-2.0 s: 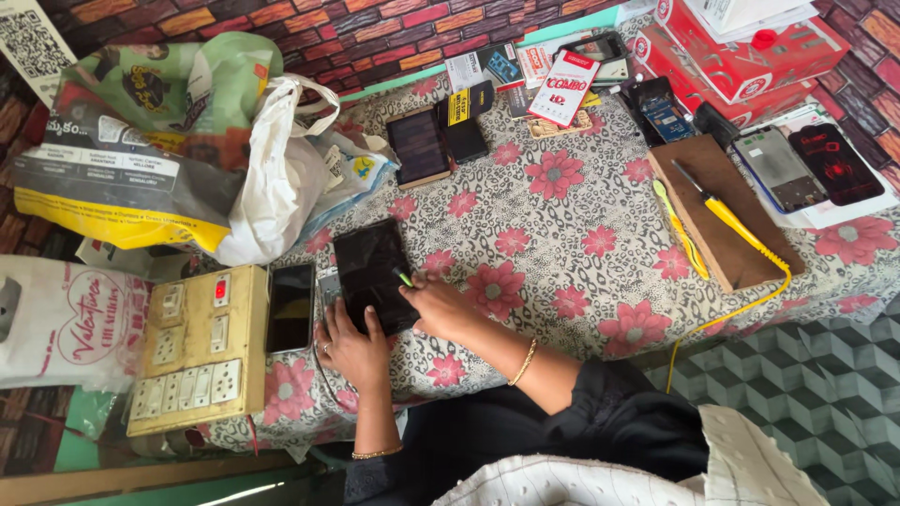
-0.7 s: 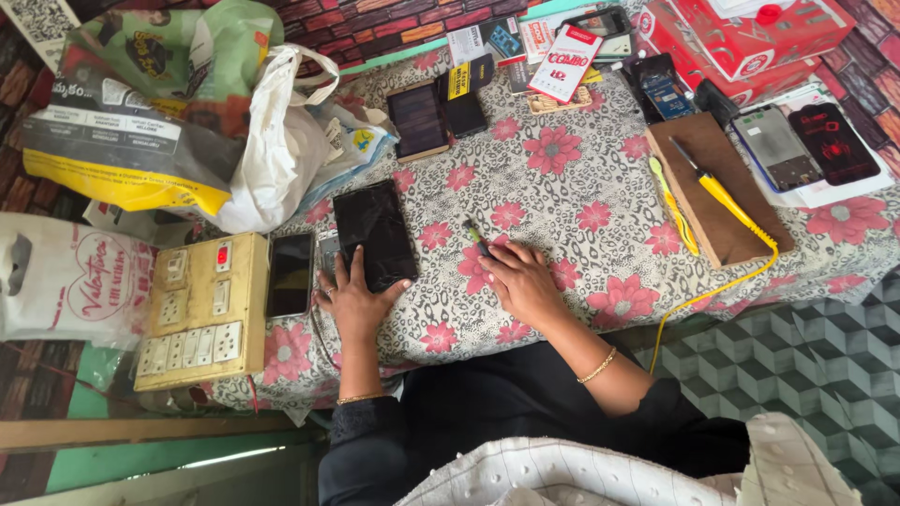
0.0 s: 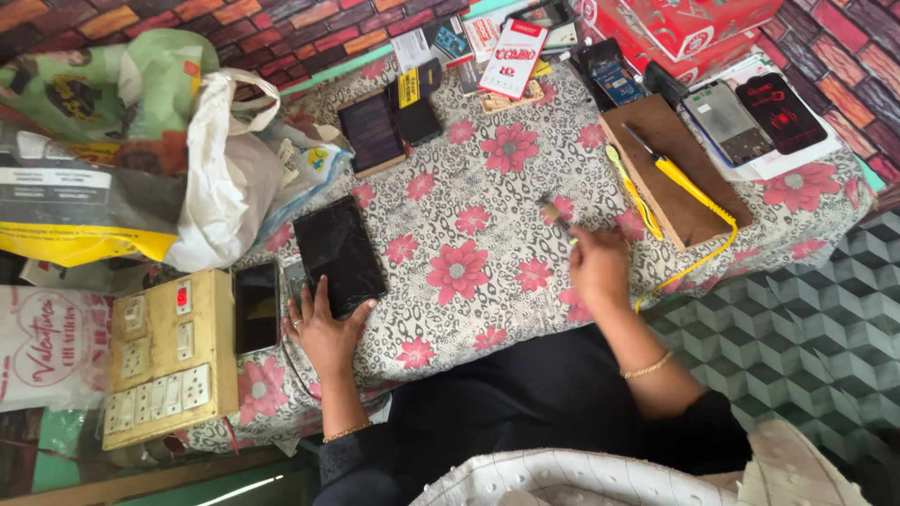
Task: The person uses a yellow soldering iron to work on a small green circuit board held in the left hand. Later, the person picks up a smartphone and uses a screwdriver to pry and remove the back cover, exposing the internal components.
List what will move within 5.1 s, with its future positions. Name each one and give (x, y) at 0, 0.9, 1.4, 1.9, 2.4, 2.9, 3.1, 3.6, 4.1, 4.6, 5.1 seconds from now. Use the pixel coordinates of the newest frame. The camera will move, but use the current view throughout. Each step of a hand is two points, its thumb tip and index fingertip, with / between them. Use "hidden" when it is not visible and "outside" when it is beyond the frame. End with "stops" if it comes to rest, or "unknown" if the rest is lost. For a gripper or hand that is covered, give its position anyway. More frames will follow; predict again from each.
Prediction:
green and black screwdriver: (558, 221) (597, 216) (597, 216) (597, 216) (597, 216) (597, 216) (597, 216) (597, 216) (555, 225) (514, 205) (475, 181)
blue-purple smartphone without screen: (726, 124) (726, 124) (722, 121) (686, 122) (458, 260) (448, 272) (444, 274) (442, 276) (447, 281) (428, 242) (435, 230)
left hand: (376, 305)/(321, 279) (368, 315)/(316, 291) (369, 319)/(316, 295) (342, 309)/(306, 299) (446, 278)/(409, 248) (455, 286)/(409, 246) (461, 294)/(426, 248) (466, 303)/(441, 254) (466, 320)/(448, 257) (425, 271)/(443, 220) (422, 270)/(467, 224)
right hand: (578, 250)/(572, 234) (692, 182)/(695, 167) (710, 160)/(755, 138) (695, 154)/(690, 154) (487, 284)/(478, 272) (470, 312)/(470, 279) (469, 314)/(464, 282) (547, 244)/(547, 221) (561, 234)/(554, 209) (514, 207)/(519, 196) (481, 176)/(492, 162)

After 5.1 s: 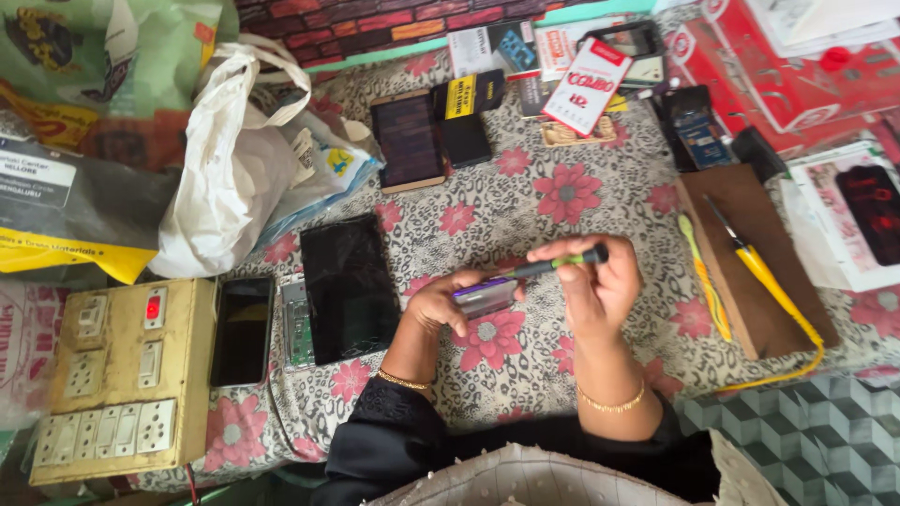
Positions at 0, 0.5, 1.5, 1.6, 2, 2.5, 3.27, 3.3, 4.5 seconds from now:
green and black screwdriver: (557, 263) (567, 285) (491, 249) (502, 257) (506, 255) (475, 238) (536, 250) (542, 261) (558, 281)
left hand: (460, 337)/(517, 283) (470, 349)/(527, 287) (454, 348)/(522, 294) (455, 343)/(517, 291) (454, 340)/(512, 296) (457, 352)/(524, 288) (454, 345)/(526, 285) (453, 343)/(526, 283) (453, 320)/(522, 271)
right hand: (570, 263)/(582, 244) (585, 292)/(594, 269) (484, 246)/(493, 241) (488, 261)/(494, 255) (488, 263)/(500, 256) (461, 226)/(488, 229) (530, 249)/(539, 243) (533, 258)/(544, 250) (537, 273)/(558, 267)

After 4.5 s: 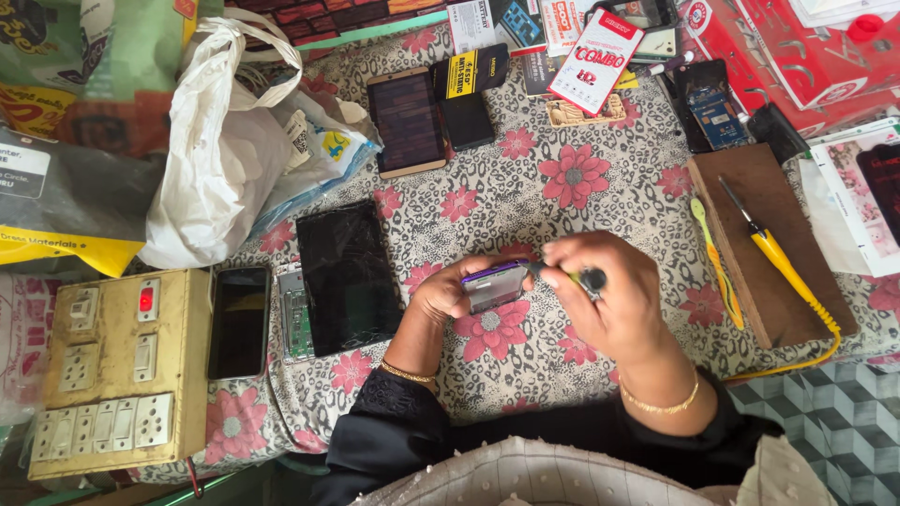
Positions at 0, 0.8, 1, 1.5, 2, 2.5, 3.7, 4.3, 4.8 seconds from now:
green and black screwdriver: (570, 277) (508, 202) (509, 200) (552, 238) (559, 254) (566, 251) (561, 231) (585, 225) (603, 242)
left hand: (456, 314)/(526, 261) (451, 319)/(525, 278) (448, 316)/(525, 276) (453, 313)/(526, 267) (460, 315)/(523, 268) (461, 290)/(523, 262) (448, 263)/(533, 266) (432, 241)/(526, 254) (434, 229)/(500, 204)
right hand: (548, 268)/(571, 262) (487, 193)/(499, 185) (488, 192)/(500, 184) (531, 243)/(547, 228) (526, 269)/(525, 252) (528, 261)/(526, 246) (530, 247)/(525, 242) (603, 207)/(602, 182) (598, 249)/(607, 231)

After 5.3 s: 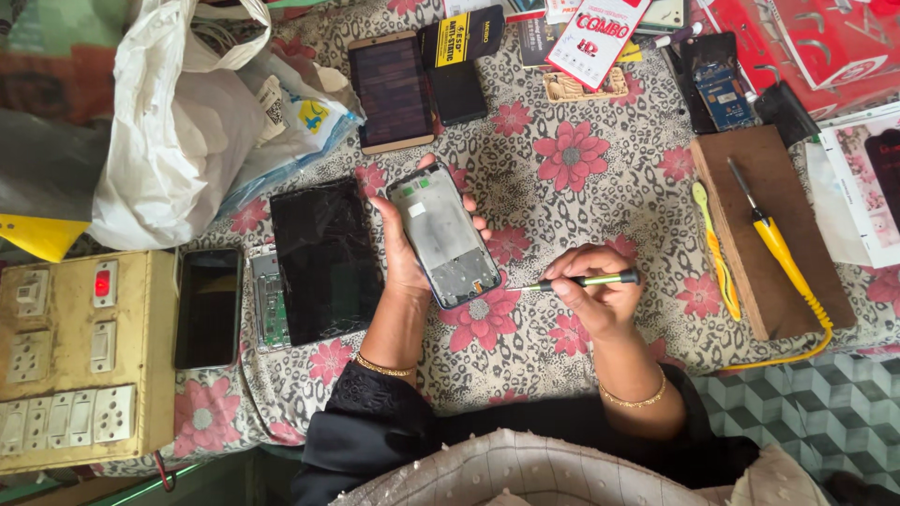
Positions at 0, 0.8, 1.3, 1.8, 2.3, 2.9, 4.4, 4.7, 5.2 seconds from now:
green and black screwdriver: (577, 281) (575, 281) (578, 282) (581, 278) (573, 276) (540, 283) (529, 302) (527, 305) (513, 311)
blue-purple smartphone without screen: (443, 235) (463, 252) (468, 262) (478, 276) (461, 238) (446, 237) (468, 277) (470, 278) (488, 282)
left hand: (366, 200)/(431, 157) (406, 204)/(466, 173) (445, 214)/(476, 185) (462, 230)/(493, 203) (433, 198)/(450, 157) (384, 214)/(422, 173) (506, 236)/(498, 202) (511, 243)/(502, 199) (486, 284)/(485, 233)
right hand: (560, 281)/(574, 269) (556, 287)/(568, 273) (560, 290)/(573, 275) (564, 283)/(579, 269) (556, 282)/(570, 267) (521, 290)/(525, 281) (532, 331)/(514, 291) (524, 339)/(506, 298) (496, 347)/(488, 308)

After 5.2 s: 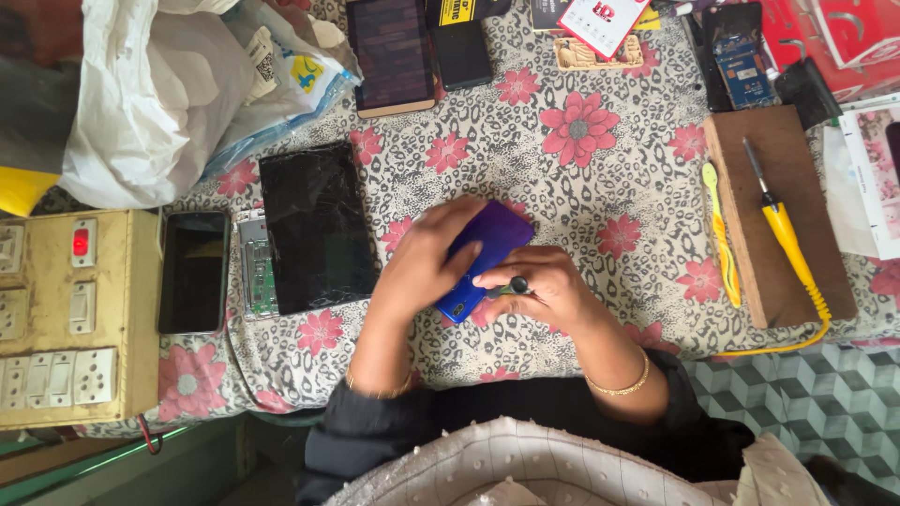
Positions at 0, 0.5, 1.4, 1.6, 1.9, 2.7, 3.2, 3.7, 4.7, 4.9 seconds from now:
green and black screwdriver: (506, 288) (524, 302) (489, 250) (473, 240) (458, 234) (441, 224) (483, 220) (508, 294) (494, 314) (484, 276)
blue-purple smartphone without screen: (482, 257) (477, 266) (458, 278) (458, 276) (455, 278) (455, 273) (458, 267) (470, 259) stops
left hand: (480, 259)/(482, 205) (462, 320)/(442, 268) (449, 310)/(443, 273) (445, 307)/(443, 273) (443, 305)/(442, 272) (437, 294)/(431, 281) stops
right hand: (488, 323)/(481, 284) (503, 324)/(496, 301) (465, 270)/(477, 257) (453, 259)/(465, 249) (440, 257)/(451, 244) (425, 240)/(439, 234) (464, 233)/(462, 227) (483, 302)/(498, 284) (462, 322)/(477, 301) (459, 295)/(472, 275)

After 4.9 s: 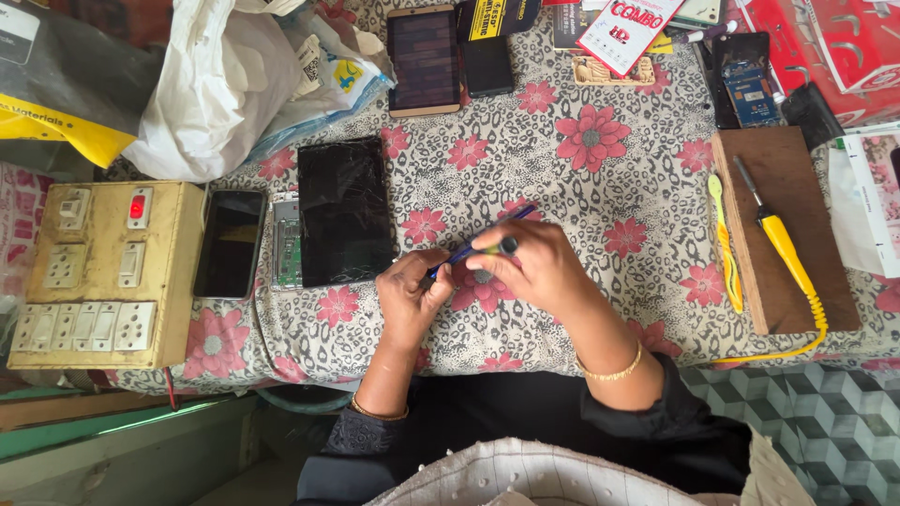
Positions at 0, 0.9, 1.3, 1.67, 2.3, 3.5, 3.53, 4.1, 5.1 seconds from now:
green and black screwdriver: (494, 249) (455, 201) (515, 194) (501, 199) (503, 213) (498, 239) (498, 239) (469, 251) (463, 196)
blue-purple smartphone without screen: (481, 240) (473, 242) (474, 237) (482, 262) (484, 263) (478, 268) (478, 269) (469, 274) (490, 261)
left hand: (449, 265)/(444, 256) (446, 264)/(444, 254) (439, 257)/(438, 255) (432, 251)/(424, 272) (458, 263)/(443, 251) (469, 272)/(446, 256) (469, 272)/(445, 256) (462, 266)/(430, 240) (476, 272)/(447, 259)
right hand: (469, 265)/(483, 248) (443, 215)/(453, 206) (497, 204)/(499, 201) (488, 205)/(489, 208) (489, 233)/(487, 214) (476, 261)/(480, 245) (476, 262)/(480, 245) (449, 268)/(456, 249) (442, 216)/(449, 212)

